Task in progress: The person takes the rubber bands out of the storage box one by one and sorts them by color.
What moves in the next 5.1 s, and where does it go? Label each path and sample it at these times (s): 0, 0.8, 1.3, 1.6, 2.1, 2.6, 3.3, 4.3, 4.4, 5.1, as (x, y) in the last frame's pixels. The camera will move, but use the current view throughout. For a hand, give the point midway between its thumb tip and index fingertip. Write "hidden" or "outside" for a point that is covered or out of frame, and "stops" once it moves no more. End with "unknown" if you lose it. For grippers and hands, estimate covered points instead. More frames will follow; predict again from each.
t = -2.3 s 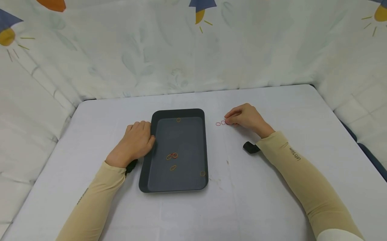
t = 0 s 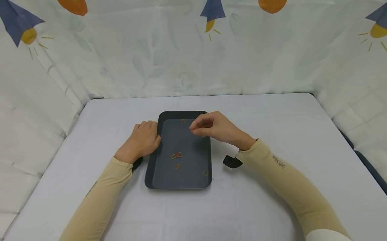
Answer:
right hand: (186, 132) (157, 144) (163, 153) (167, 155) (169, 155) (168, 156) (170, 153) (168, 155) stops

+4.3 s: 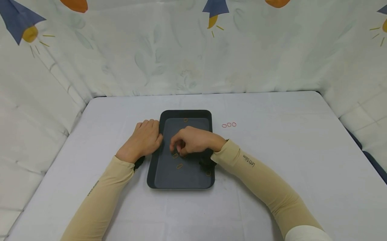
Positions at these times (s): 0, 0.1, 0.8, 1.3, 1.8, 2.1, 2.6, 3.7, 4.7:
red rubber band: hidden hidden (177, 151) (177, 151) (174, 149) (179, 145) (188, 139) (221, 124) (232, 123)
right hand: (170, 154) (170, 153) (168, 152) (167, 150) (166, 149) (171, 147) (182, 140) (216, 124) (227, 121)

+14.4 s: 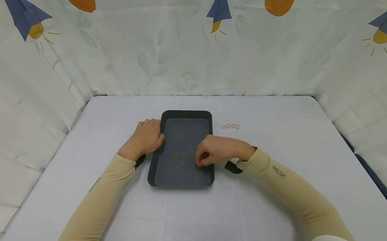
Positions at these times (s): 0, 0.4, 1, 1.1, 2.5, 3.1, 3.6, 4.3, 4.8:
yellow rubber band: (198, 167) (197, 163) (197, 160) (198, 158) (217, 142) (222, 135) (226, 131) stops
right hand: (194, 168) (194, 166) (192, 162) (193, 160) (212, 142) (218, 134) (221, 128) stops

